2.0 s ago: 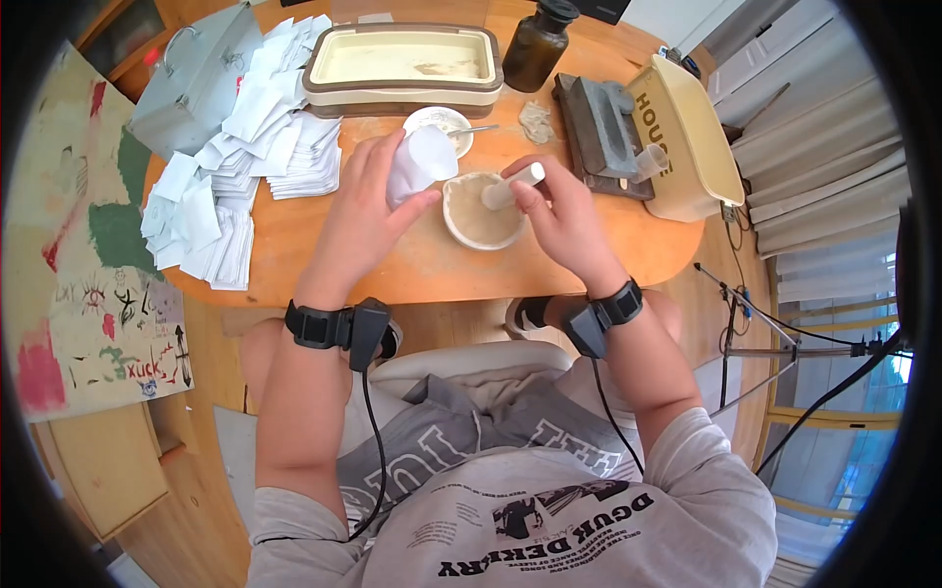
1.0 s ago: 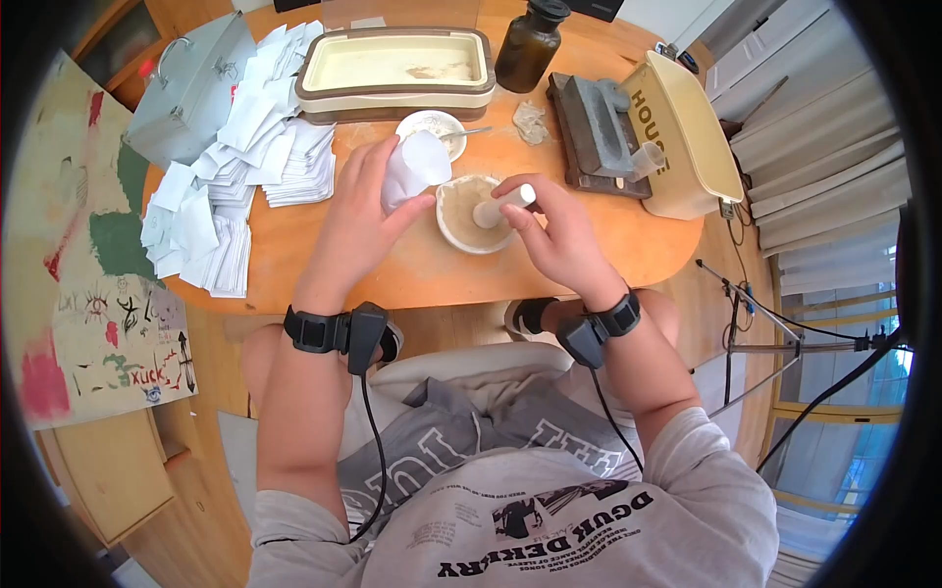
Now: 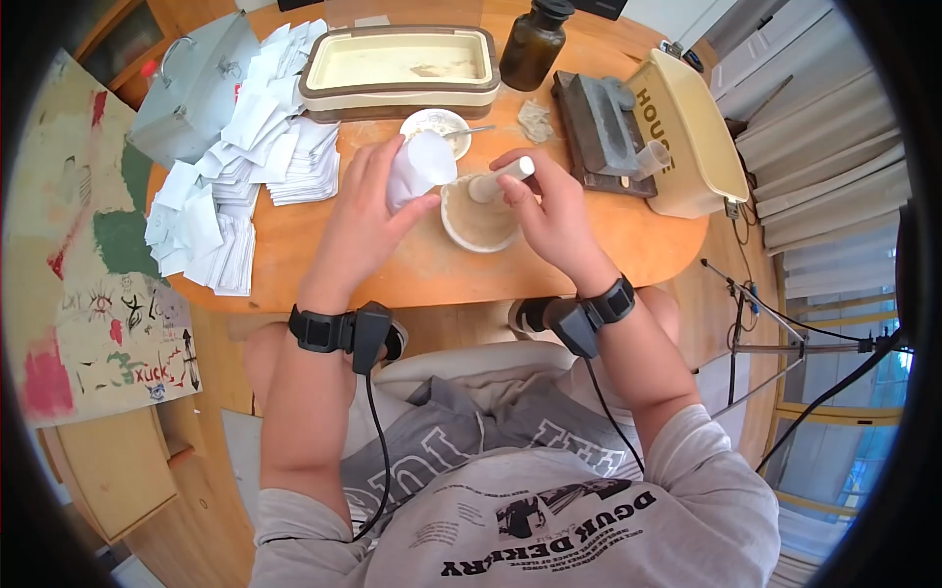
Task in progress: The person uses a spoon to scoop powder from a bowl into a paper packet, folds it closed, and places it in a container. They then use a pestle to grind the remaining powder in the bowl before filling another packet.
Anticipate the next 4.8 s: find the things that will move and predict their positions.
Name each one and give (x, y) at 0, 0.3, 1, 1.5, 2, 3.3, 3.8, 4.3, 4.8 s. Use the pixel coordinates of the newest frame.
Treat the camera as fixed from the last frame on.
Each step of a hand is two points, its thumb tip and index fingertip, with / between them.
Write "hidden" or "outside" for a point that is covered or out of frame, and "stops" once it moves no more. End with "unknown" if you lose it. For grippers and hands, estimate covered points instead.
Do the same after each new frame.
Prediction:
white ceramic pestle: (502, 179) (495, 193) (517, 184) (499, 188) (488, 213) (503, 171) (525, 175) (526, 198) (510, 223)
right hand: (499, 180)/(500, 170) (490, 197)/(490, 182) (515, 184)/(514, 177) (495, 192)/(495, 179) (493, 215)/(492, 197) (502, 171)/(502, 165) (527, 171)/(525, 169) (529, 198)/(526, 190) (510, 232)/(508, 214)

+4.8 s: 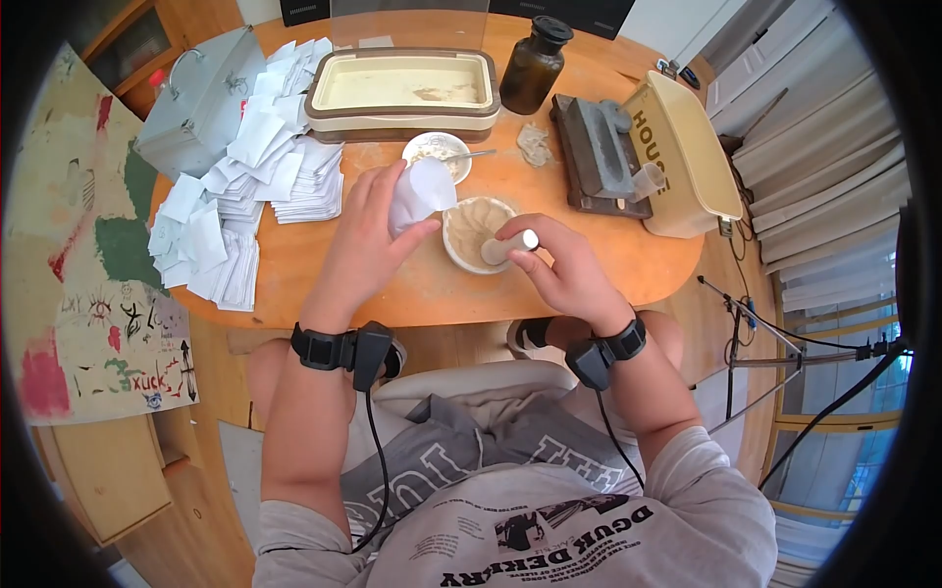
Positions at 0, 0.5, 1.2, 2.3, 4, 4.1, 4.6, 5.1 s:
white ceramic pestle: (509, 247) (483, 243) (472, 219) (469, 211) (521, 208) (521, 211) (522, 223) (510, 249)
right hand: (510, 255)/(508, 237) (480, 258)/(479, 236) (474, 222)/(477, 205) (475, 224)/(469, 198) (522, 209)/(518, 199) (528, 207)/(525, 198) (526, 222)/(525, 214) (513, 254)/(511, 239)

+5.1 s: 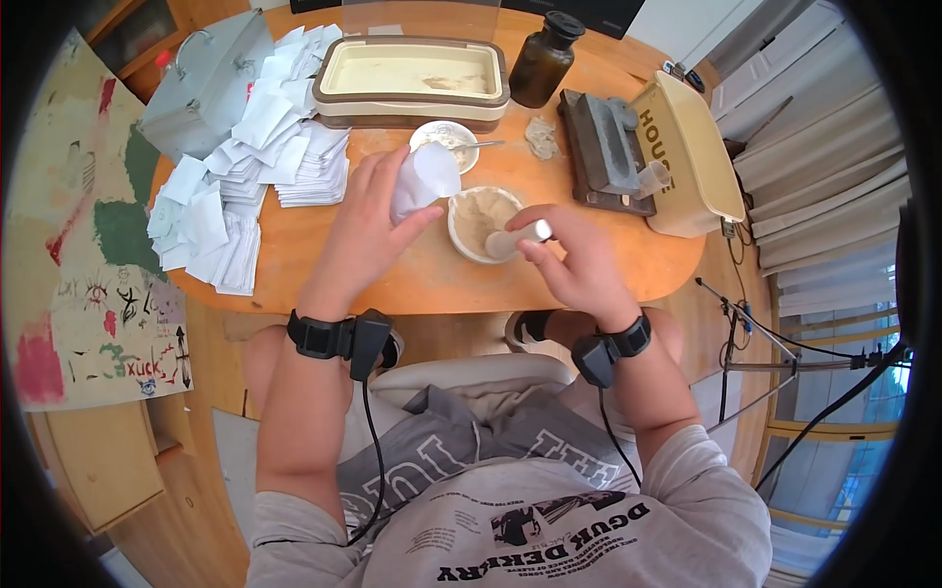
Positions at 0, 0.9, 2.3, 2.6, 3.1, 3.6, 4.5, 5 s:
white ceramic pestle: (518, 238) (514, 200) (494, 216) (512, 225) (504, 204) (497, 207) (519, 206) (533, 215)
right hand: (520, 243)/(520, 228) (509, 204)/(510, 191) (496, 225)/(494, 208) (508, 233)/(506, 215) (509, 209)/(509, 194) (495, 218)/(493, 199) (524, 211)/(523, 196) (534, 212)/(531, 203)

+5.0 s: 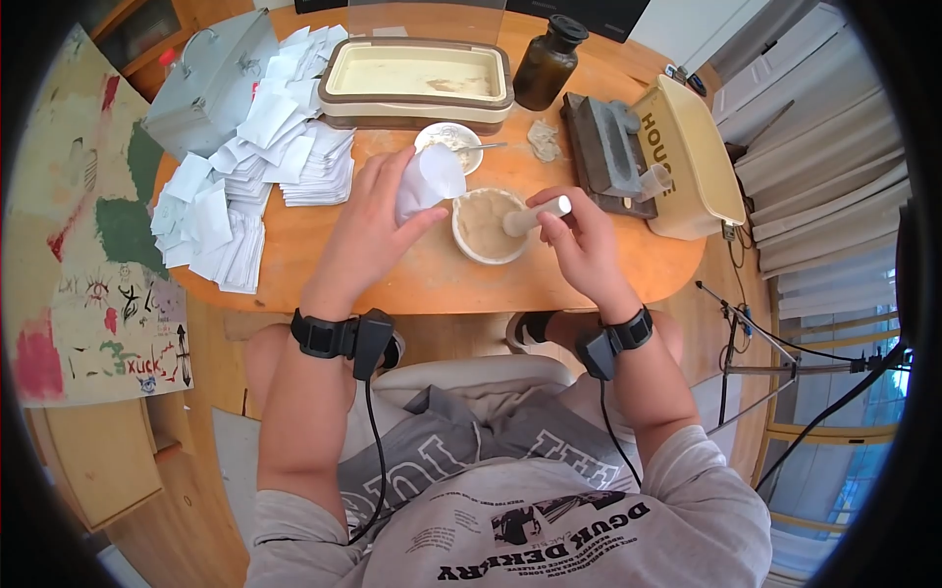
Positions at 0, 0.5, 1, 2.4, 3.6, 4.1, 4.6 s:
white ceramic pestle: (536, 216) (513, 235) (503, 212) (517, 187) (496, 234) (527, 230) (538, 203)
right hand: (537, 214)/(534, 204) (509, 243)/(507, 227) (504, 218)/(501, 199) (523, 184)/(521, 176) (497, 244)/(495, 225) (530, 233)/(527, 221) (545, 203)/(541, 193)

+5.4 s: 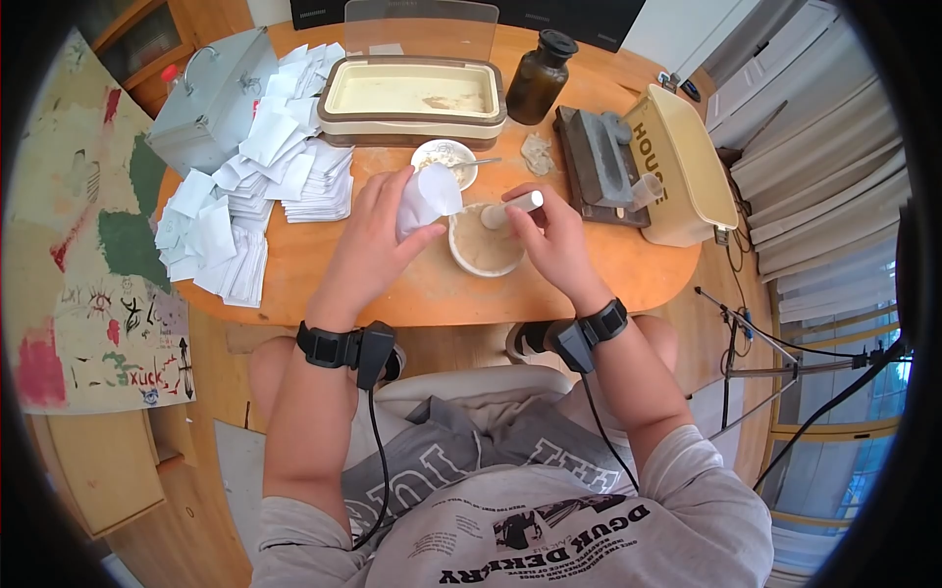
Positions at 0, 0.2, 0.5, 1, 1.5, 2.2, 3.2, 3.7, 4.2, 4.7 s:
white paper packet: (429, 199) (429, 199) (427, 197) (427, 197) (427, 198) (426, 198) (427, 192) (428, 189) (420, 187) (415, 186)
white ceramic pestle: (511, 209) (515, 204) (501, 217) (485, 222) (484, 238) (504, 247) (527, 235) (526, 216) (506, 205) (494, 204)
right hand: (510, 210)/(509, 199) (507, 211)/(508, 198) (497, 226)/(497, 208) (485, 231)/(486, 211) (481, 247)/(483, 225) (498, 255)/(501, 240) (525, 240)/(525, 229) (526, 214)/(524, 212) (505, 199)/(505, 197) (491, 201)/(493, 196)

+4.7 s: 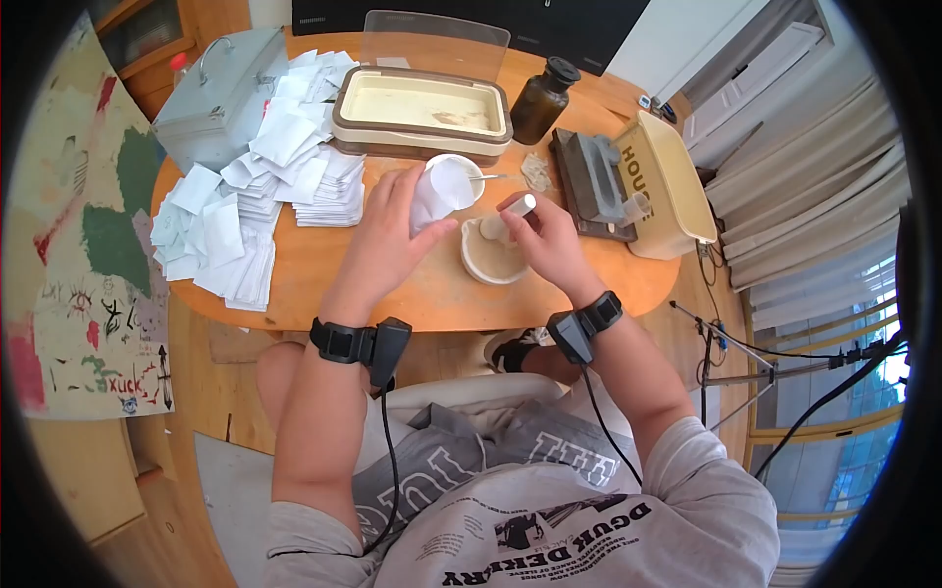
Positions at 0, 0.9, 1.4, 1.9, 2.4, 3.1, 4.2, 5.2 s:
white ceramic pestle: (508, 216) (487, 239) (495, 245) (510, 228) (508, 236) (521, 227) (536, 229) (514, 225)
right hand: (506, 213)/(506, 209) (490, 257)/(484, 234) (497, 265)/(494, 241) (506, 245)/(509, 224) (510, 249)/(512, 230) (521, 238)/(525, 220) (535, 229)/(535, 224) (515, 221)/(519, 214)

